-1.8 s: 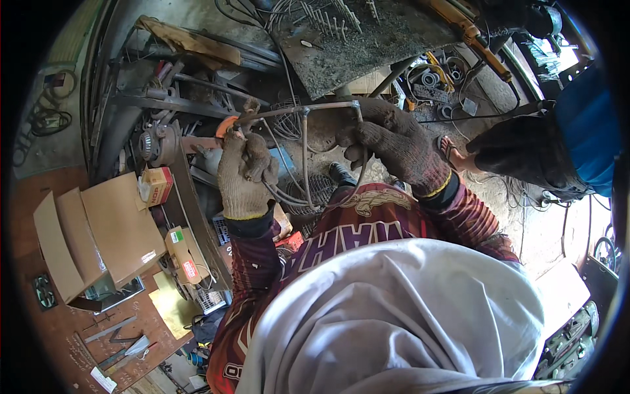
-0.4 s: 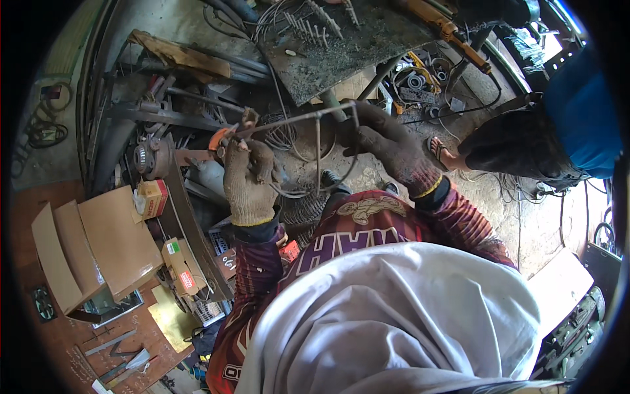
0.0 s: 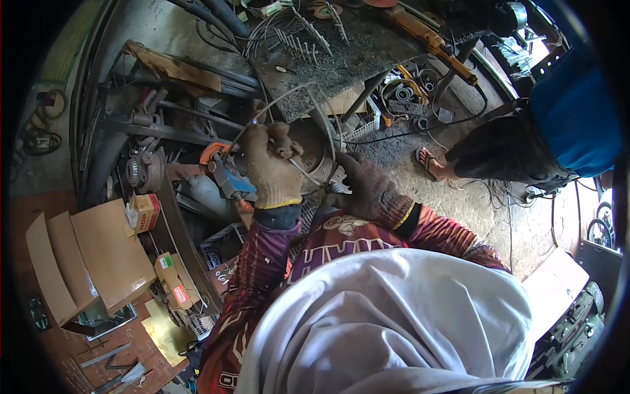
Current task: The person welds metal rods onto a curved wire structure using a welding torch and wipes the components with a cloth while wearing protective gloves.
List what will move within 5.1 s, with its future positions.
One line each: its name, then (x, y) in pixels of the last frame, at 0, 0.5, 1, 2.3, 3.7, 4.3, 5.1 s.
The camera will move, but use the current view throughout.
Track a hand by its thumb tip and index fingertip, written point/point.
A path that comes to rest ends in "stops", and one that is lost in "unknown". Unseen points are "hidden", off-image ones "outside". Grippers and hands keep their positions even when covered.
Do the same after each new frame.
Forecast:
curved wire cage frame: (293, 133) (336, 92) (354, 92) (349, 76) (335, 83) stops
left hand: (257, 128)/(262, 118) (311, 70)/(317, 64) (282, 84)/(293, 74) (277, 14)/(275, 8) (324, 115)/(297, 88) (315, 124)/(296, 106) (328, 118)/(304, 99)
right hand: (330, 199)/(334, 150) (340, 154)/(376, 97) (371, 144)/(403, 88) (376, 119)/(401, 64) (384, 89)/(384, 86) (378, 92)/(372, 92) (380, 94)/(375, 90)

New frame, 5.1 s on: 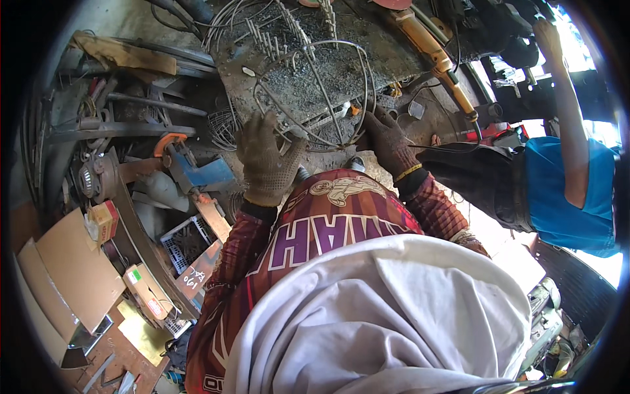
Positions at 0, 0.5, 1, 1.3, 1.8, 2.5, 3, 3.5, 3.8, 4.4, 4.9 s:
curved wire cage frame: (317, 94) (332, 88) (332, 83) (328, 85) (326, 84) (327, 83) (327, 81) (326, 81) (319, 84) (312, 97) (306, 91)
curved metal rod: (333, 150) (350, 142) (347, 141) (348, 141) (349, 140) (346, 142) (345, 143) (337, 145) (333, 146) (324, 149) (324, 149)
left hand: (305, 141)/(277, 116) (345, 147)/(341, 93) (341, 144)/(346, 94) (343, 143)/(345, 93) (342, 143)/(347, 94) (339, 143)/(345, 97) (340, 143)/(345, 94) (344, 143)/(339, 98) (329, 139)/(318, 98) outside outside
right hand: (366, 113)/(359, 104) (365, 114)/(359, 105) (372, 111)/(363, 106) (372, 110)/(363, 106) (370, 109)/(361, 103) (371, 109)/(361, 106) (371, 105)/(387, 92) (343, 97)/(365, 65) (340, 98)/(366, 63) (338, 106)/(351, 82) (334, 107)/(344, 83)

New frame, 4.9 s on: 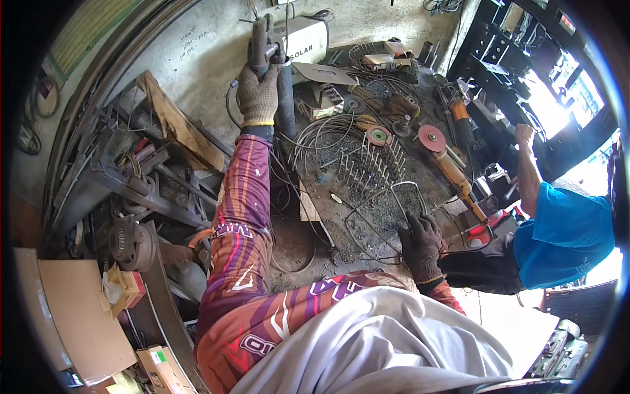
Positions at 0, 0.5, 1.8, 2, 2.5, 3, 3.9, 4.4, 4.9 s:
welding electrode holder: (260, 47) (211, 114) (315, 279) (315, 280) (331, 279) (346, 281) (350, 278) (349, 277) hidden
left hand: (275, 68)/(264, 59) (204, 113)/(199, 104) (302, 289)/(309, 283) (300, 286)/(309, 279) (320, 290)/(315, 280) (350, 298)/(337, 273) (347, 303)/(334, 270) (348, 302)/(334, 275) (360, 288)/(351, 274)
right hand: (403, 231)/(410, 214) (404, 230)/(408, 212) (397, 234)/(402, 208) (399, 233)/(404, 208) (401, 238)/(405, 213) (399, 235)/(403, 210) (399, 235)/(402, 211) (400, 238)/(403, 212) (401, 238)/(400, 223)

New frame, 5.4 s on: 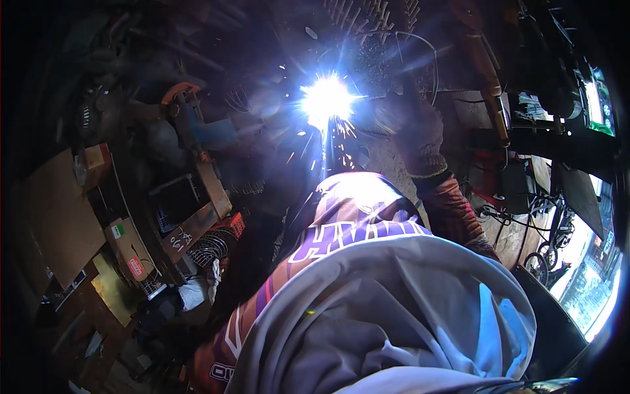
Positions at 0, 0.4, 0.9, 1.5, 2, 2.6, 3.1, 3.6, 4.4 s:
welding electrode holder: hidden hidden (285, 128) (309, 133) (308, 132) (308, 137) (305, 133) stops
left hand: (306, 148)/(302, 133) (297, 145)/(294, 132) (287, 144)/(284, 129) (308, 149)/(304, 137) (302, 154)/(299, 132) (302, 150)/(298, 130) (304, 153)/(300, 130) (304, 159)/(300, 131) (297, 148)/(298, 140)

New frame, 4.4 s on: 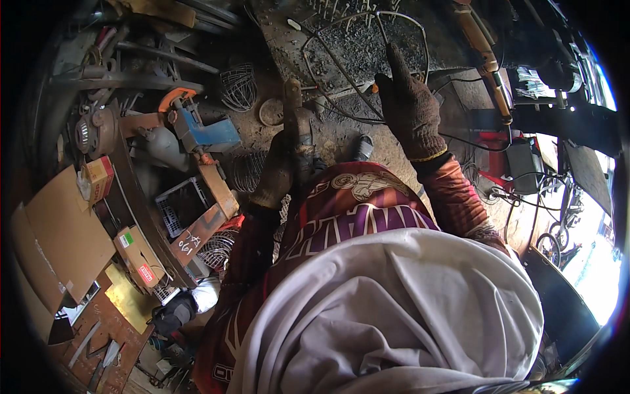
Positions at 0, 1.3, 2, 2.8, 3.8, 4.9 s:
welding electrode holder: (298, 123) (280, 123) (286, 122) (278, 119) (499, 159) (434, 95)
curved metal rod: (367, 122) (367, 122) (367, 122) (367, 122) hidden (385, 122)
left hand: (292, 143)/(293, 134) (276, 138)/(284, 133) (282, 143)/(281, 130) (271, 142)/(270, 127) (417, 118)/(439, 95) (396, 104)/(412, 65)
right hand: (380, 82)/(388, 47) (382, 83)/(387, 48) (377, 81)/(389, 45) (395, 93)/(420, 60) (459, 156)/(475, 146) (428, 125)/(428, 112)

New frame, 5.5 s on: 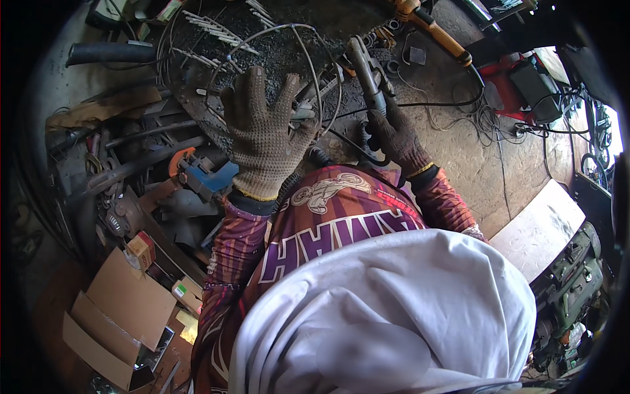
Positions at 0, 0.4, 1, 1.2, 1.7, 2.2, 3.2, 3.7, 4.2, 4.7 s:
right hand: (370, 114)/(371, 99) (367, 117)/(368, 98) (371, 121)/(370, 125) (371, 115)/(366, 123) (371, 114)/(369, 103) (368, 114)/(365, 103) (366, 113)/(364, 102) (361, 116)/(366, 99) (372, 110)/(374, 97) (364, 112)/(363, 101)

